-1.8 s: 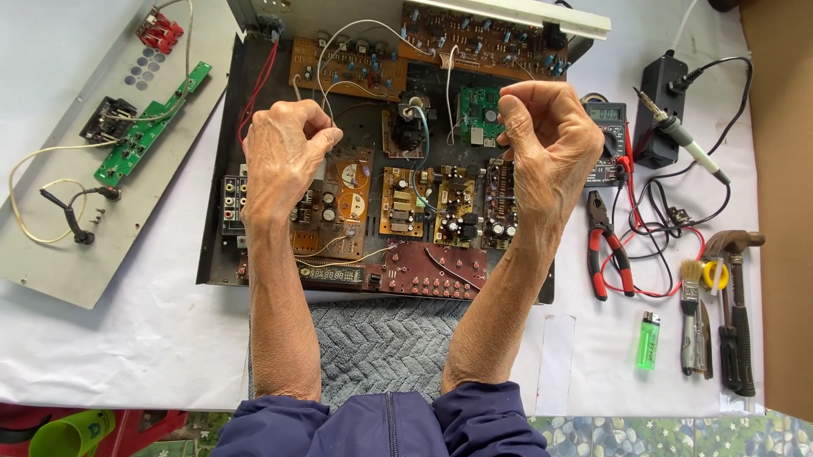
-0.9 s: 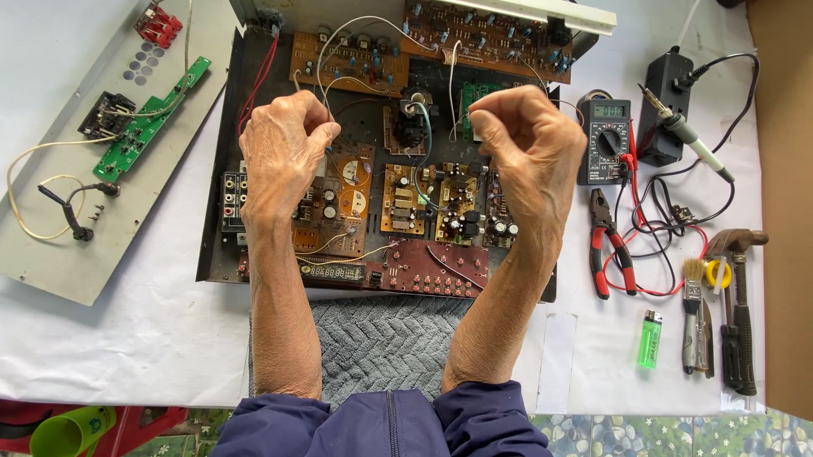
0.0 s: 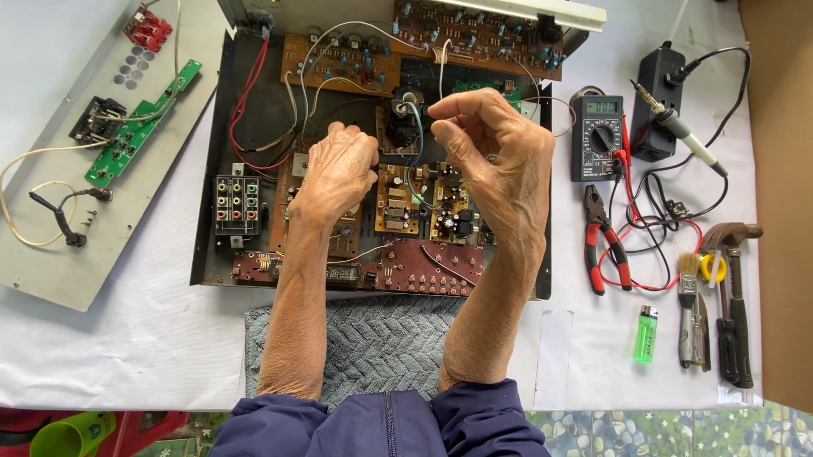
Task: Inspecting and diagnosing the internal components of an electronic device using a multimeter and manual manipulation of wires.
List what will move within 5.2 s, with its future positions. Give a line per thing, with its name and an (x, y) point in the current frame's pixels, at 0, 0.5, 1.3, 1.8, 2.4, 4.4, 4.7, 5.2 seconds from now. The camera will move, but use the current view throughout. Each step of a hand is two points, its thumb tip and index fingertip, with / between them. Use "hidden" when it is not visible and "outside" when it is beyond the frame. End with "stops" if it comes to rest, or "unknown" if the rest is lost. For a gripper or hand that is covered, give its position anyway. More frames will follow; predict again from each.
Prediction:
left hand: (359, 171)/(362, 171) (361, 162)/(355, 176) (364, 176)/(364, 172) (363, 168)/(365, 174) (385, 165)/(378, 174) unknown
right hand: (430, 121)/(432, 120) (438, 120)/(436, 120) (439, 120)/(436, 120) (441, 122)/(439, 122) (390, 169)/(388, 188) (468, 93)/(470, 93) (535, 83)/(545, 83) (644, 105)/(636, 81)

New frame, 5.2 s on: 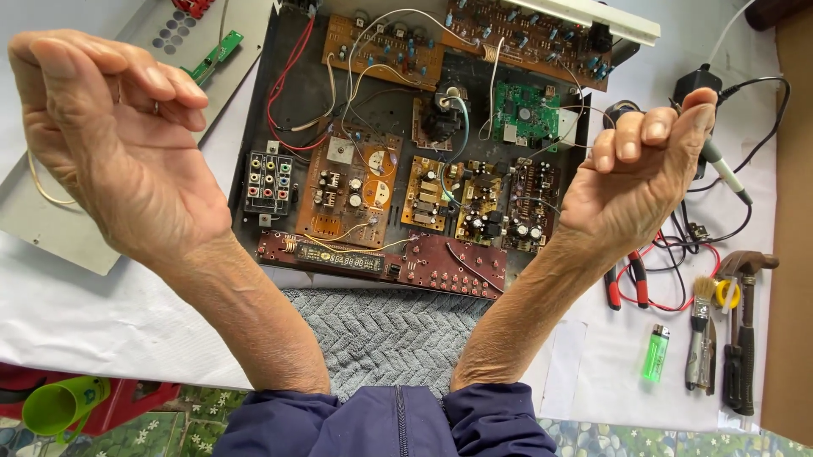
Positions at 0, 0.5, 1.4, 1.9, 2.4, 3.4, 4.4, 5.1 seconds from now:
left hand: (52, 51)/(116, 82) (158, 47)/(148, 45) (342, 102)/(332, 86) (275, 25)/(275, 32) (144, 27)/(147, 30) outside (125, 38)/(129, 11) (336, 78)/(333, 68)
right hand: (707, 123)/(699, 97) (712, 125)/(718, 100) (464, 130)/(463, 133) (481, 119)/(483, 120) (501, 101)/(502, 109) (496, 101)/(496, 108) (619, 86)/(616, 92) (692, 107)/(683, 104)

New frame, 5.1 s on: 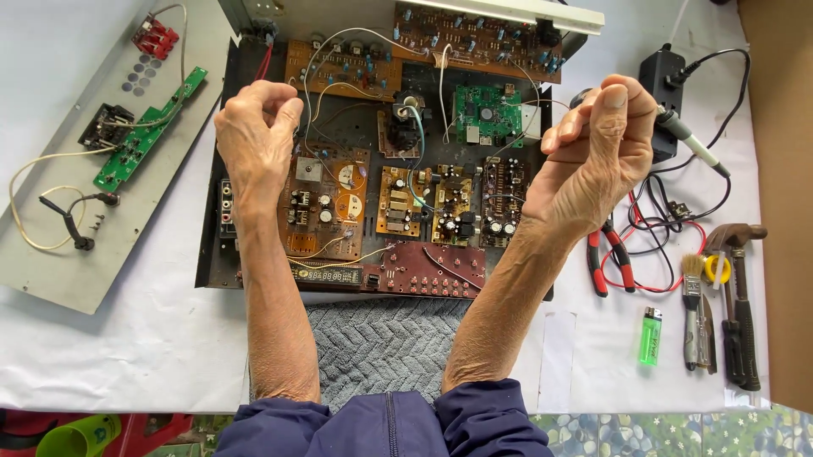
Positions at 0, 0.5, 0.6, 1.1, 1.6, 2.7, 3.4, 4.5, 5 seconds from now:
long thin grey-white wire: (321, 47) (328, 41) (329, 40) (346, 59) (340, 65) (376, 77) (326, 62) (339, 65) (339, 65)
left hand: (294, 102)/(290, 93) (312, 112)/(308, 95) (319, 111)/(311, 98) (311, 134)/(319, 134) (294, 131)/(312, 108) (305, 140)/(320, 141) (311, 127)/(318, 123) (165, 75)/(178, 64) (179, 76)/(187, 64)
right hand: (616, 95)/(611, 92) (619, 95)/(611, 92) (619, 94)/(611, 91) (619, 93)/(612, 87) (619, 93)/(612, 88) (681, 118)/(676, 105) (695, 125)/(689, 112) (472, 128)/(483, 123) (472, 135)/(481, 121)

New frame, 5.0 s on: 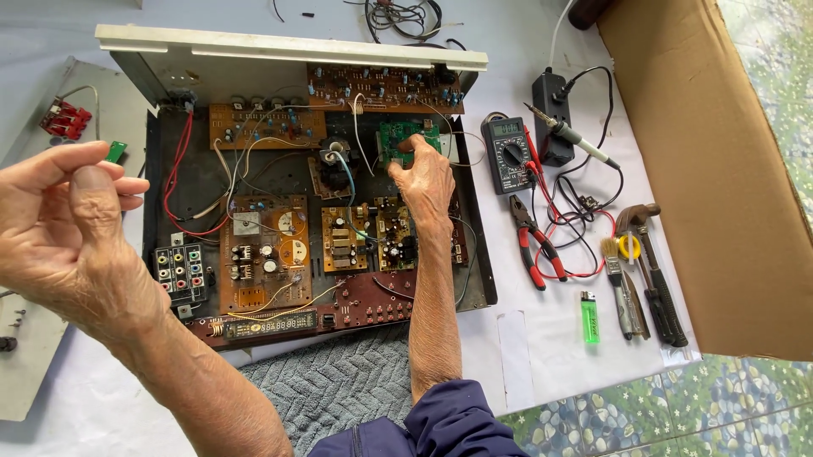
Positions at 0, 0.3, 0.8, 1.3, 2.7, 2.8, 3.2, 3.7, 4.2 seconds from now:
left hand: (90, 163)/(98, 150) (95, 161)/(102, 150) (91, 171)/(111, 155) (102, 184)/(118, 167) (110, 181)/(134, 175) (111, 181)/(132, 173) (118, 178)/(131, 161) (122, 174)/(137, 163) (129, 180)/(140, 162)
right hand: (396, 169)/(402, 155) (394, 166)/(400, 159) (488, 141)/(485, 123) (455, 170)/(454, 129) (438, 187)/(442, 162) (432, 191)/(435, 165) (433, 179)/(435, 160) (434, 175)/(436, 158) (438, 176)/(442, 150)

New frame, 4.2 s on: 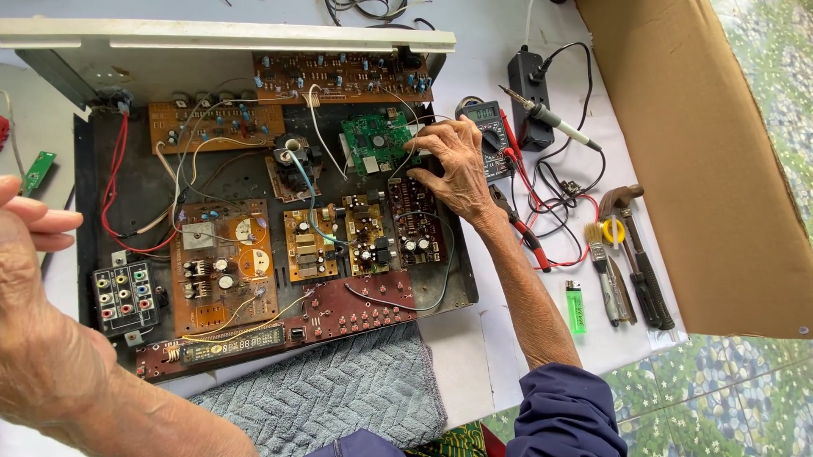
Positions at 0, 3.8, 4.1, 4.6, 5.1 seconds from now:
right hand: (406, 171)/(408, 142) (425, 253)/(424, 242) (419, 253)/(419, 244) (421, 257)/(420, 244) (395, 199)/(398, 196)

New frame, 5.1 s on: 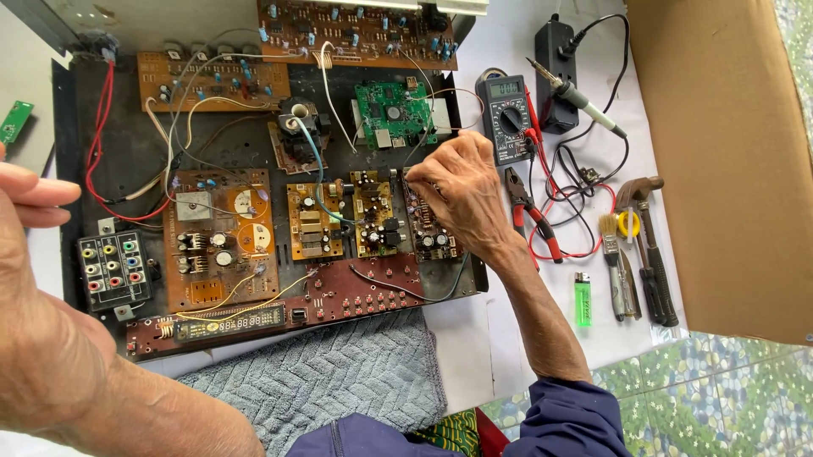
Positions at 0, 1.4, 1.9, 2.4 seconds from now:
left hand: outside/(38, 180) outside/(10, 150) unknown
right hand: (408, 179)/(411, 176) (382, 233)/(385, 211) (382, 242)/(375, 215) (379, 241)/(370, 213)

